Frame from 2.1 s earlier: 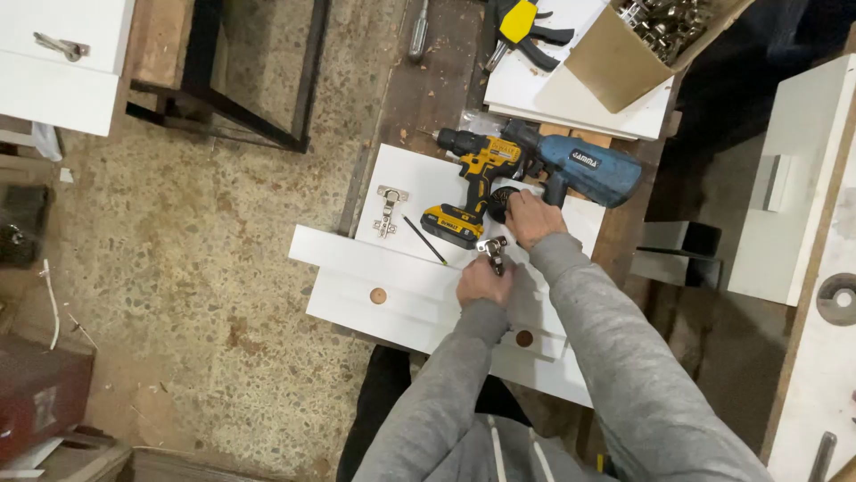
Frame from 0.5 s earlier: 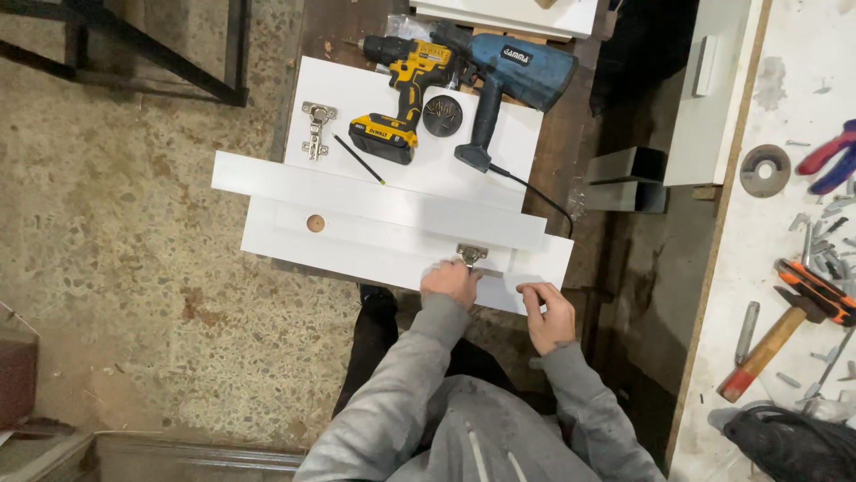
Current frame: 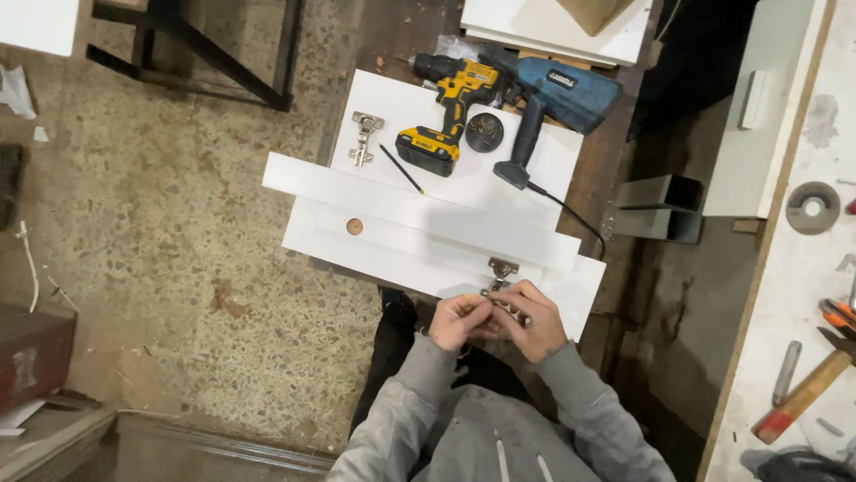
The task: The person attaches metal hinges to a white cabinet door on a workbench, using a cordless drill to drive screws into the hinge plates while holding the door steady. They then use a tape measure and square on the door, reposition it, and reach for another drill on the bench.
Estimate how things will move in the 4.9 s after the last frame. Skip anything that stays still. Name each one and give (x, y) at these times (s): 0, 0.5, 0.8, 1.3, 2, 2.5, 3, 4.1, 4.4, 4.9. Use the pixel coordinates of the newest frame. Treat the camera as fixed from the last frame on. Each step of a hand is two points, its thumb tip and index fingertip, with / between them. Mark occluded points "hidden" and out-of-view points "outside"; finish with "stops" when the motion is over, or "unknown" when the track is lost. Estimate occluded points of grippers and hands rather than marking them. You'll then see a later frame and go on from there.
yellow and black cordless drill: (453, 103) (460, 99) (469, 96) (519, 224) (590, 437) (613, 428) (605, 406) (569, 282) (566, 280) (551, 262)
left hand: (486, 305)/(494, 308) (400, 326)/(405, 327) (360, 305)/(367, 307) (343, 262)/(352, 254) (465, 334)/(476, 300) (491, 341)/(511, 312) (491, 337)/(530, 314) (493, 272)/(512, 254) (494, 270)/(516, 251) (539, 232)/(549, 219)
right hand: (501, 303)/(496, 288) (463, 117)/(481, 137) (460, 123)/(479, 136) (508, 238)/(505, 204) (556, 446)/(572, 430) (573, 435)/(591, 418) (574, 418)/(591, 392) (552, 300)/(572, 282) (550, 299)/(571, 282) (542, 289)/(571, 279)

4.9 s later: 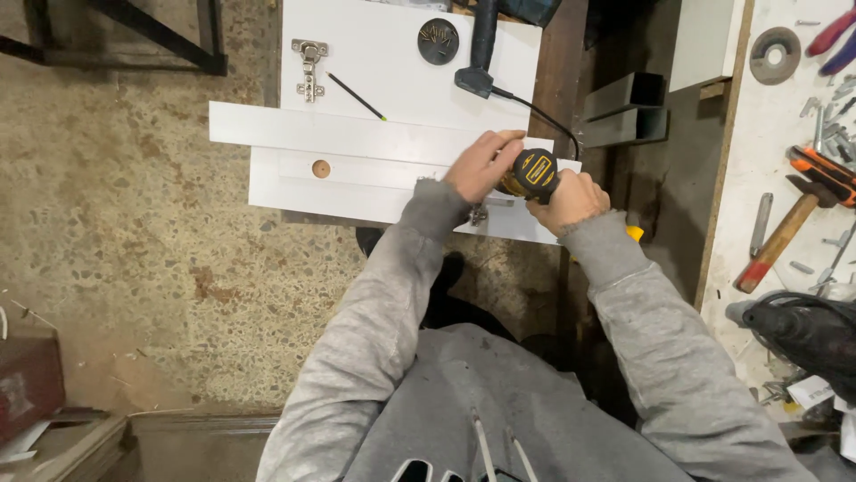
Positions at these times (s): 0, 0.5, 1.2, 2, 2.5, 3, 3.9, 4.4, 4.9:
yellow and black cordless drill: (532, 177) (525, 174) (527, 174) (525, 171) (519, 183) (570, 199) (578, 247) (580, 254) (582, 253)
left hand: (515, 146)/(522, 133) (537, 166)/(535, 165) (537, 165)/(538, 165) (537, 162)/(537, 167) (418, 98)/(419, 88) (422, 54)/(432, 44) (462, 186)/(468, 178) (461, 195)/(465, 191) (462, 197)/(467, 190)
right hand: (529, 208)/(555, 192) (526, 209)/(548, 188) (525, 206)/(544, 189) (528, 201)/(545, 183) (526, 212)/(544, 194) (551, 219)/(566, 203) (546, 265)/(554, 252) (548, 273)/(556, 262) (551, 275)/(558, 263)

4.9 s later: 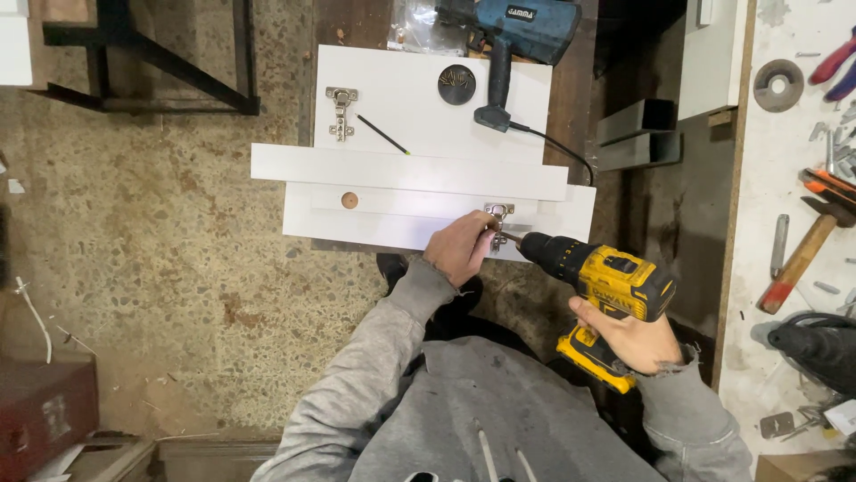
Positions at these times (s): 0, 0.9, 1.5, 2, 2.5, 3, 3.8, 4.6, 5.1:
yellow and black cordless drill: (609, 287) (573, 229) (542, 202) (539, 200) (519, 200) (521, 196) (521, 195) (527, 236) (541, 276)
metal cabinet hinge: (341, 112) (341, 112) (341, 112) (341, 112) (341, 112) (341, 112) (341, 112) (341, 112) (353, 98)
left hand: (489, 234)/(493, 227) (491, 221)/(504, 206) (474, 219)/(492, 197) (475, 219)/(494, 201) (479, 197)/(487, 180) (536, 189)/(534, 192) (535, 187)/(530, 192) (409, 141)/(406, 133) (364, 113)/(347, 89)
right hand: (578, 308)/(585, 296) (556, 257)/(562, 244) (531, 231)/(540, 231) (529, 230)/(536, 227) (520, 231)/(540, 214) (525, 231)/(542, 211) (525, 227)/(547, 208) (542, 250)/(532, 223) (535, 292)/(551, 275)

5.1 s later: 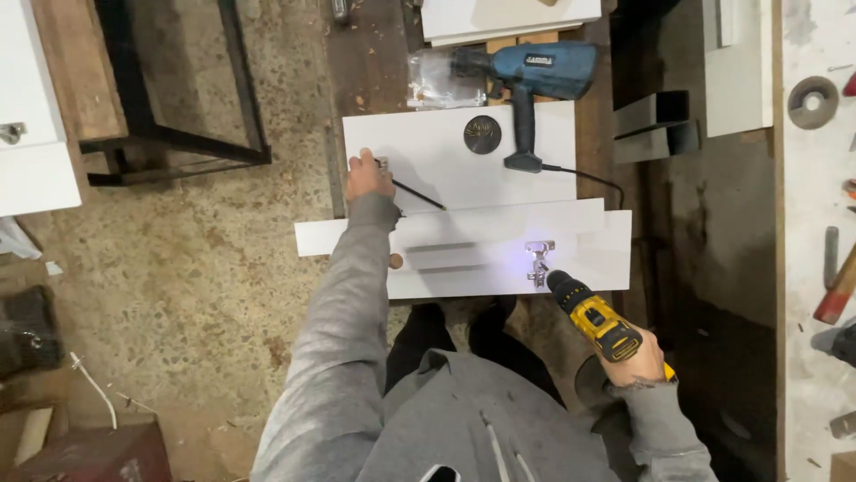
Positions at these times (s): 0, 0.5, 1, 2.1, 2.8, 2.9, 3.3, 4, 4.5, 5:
yellow and black cordless drill: (597, 321) (554, 318) (553, 327) (636, 298) (622, 290) (622, 290) (619, 291) (608, 298) (614, 303) (572, 307)
metal cabinet hinge: (380, 166) (392, 271) (391, 260) hidden hidden hidden hidden hidden hidden (384, 267)
left hand: (389, 175)/(369, 154) (399, 278)/(388, 264) (397, 267)/(388, 258) (448, 146)/(455, 137) (454, 151)/(465, 134) (455, 146)/(466, 128) (452, 146)/(462, 125) (465, 145)/(474, 138) (462, 151)/(462, 147) (389, 257)/(386, 255)
right hand: (594, 339)/(606, 318) (560, 332)/(561, 306) (558, 344)/(561, 316) (647, 316)/(644, 287) (635, 309)/(629, 281) (635, 308)/(628, 280) (635, 306)/(627, 280) (622, 311)/(614, 286) (631, 319)/(623, 291) (583, 325)/(581, 296)

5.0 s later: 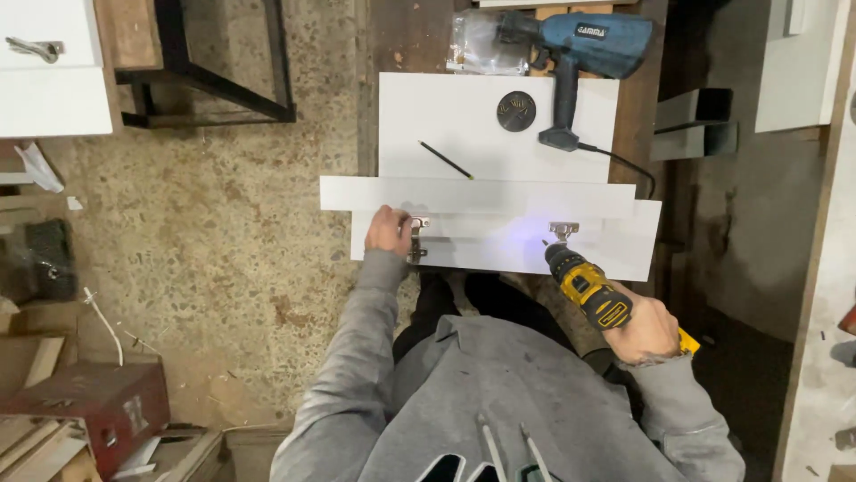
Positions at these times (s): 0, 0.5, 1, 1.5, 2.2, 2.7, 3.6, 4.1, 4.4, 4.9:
yellow and black cordless drill: (590, 291) (538, 320) (513, 322) (508, 325) (512, 319) (506, 312) (437, 220) (437, 215) stops
left hand: (409, 220)/(406, 217) (425, 224)/(424, 218) (420, 247)/(425, 235) (418, 252)/(421, 235) (419, 254)/(420, 233) (417, 257)/(424, 239) (404, 231)/(417, 199) (406, 233)/(421, 199) (408, 234)/(422, 198) (404, 192)/(414, 178)
right hand: (599, 310)/(601, 281) (542, 336)/(548, 311) (490, 340)/(494, 321) (485, 340)/(490, 320) (489, 337)/(497, 316) (483, 334)/(491, 313) (440, 253)/(462, 238) (439, 246)/(457, 237) (441, 246)/(460, 235) (444, 245)/(464, 230)

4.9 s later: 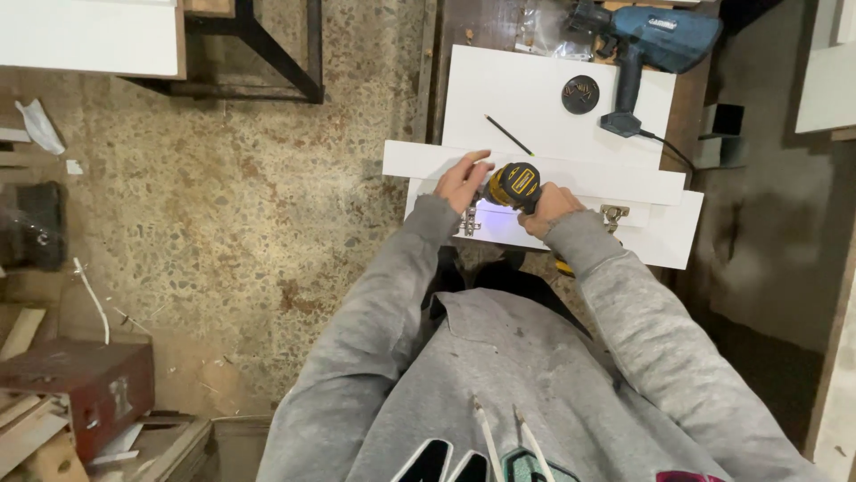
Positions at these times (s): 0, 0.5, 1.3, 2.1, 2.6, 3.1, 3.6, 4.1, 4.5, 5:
yellow and black cordless drill: (515, 189) (519, 177) (513, 179) (520, 188) (520, 195) (604, 235) (592, 280) (580, 280) stops
small screw: hidden hidden hidden hidden hidden hidden hidden (501, 229) (495, 223) (491, 215)
left hand: (483, 165)/(489, 153) (518, 160)/(518, 151) (516, 157)/(522, 163) (460, 179)/(463, 184) (469, 208)/(467, 203) (503, 207)/(503, 201) (492, 208)/(493, 205) (486, 211)/(491, 210) stops
right hand: (522, 221)/(539, 208) (521, 211)/(540, 195) (521, 210)/(540, 194) (526, 218)/(541, 209) (531, 213)/(529, 192) (590, 266)/(601, 250) (570, 298)/(576, 280) (555, 297)/(564, 279) stops

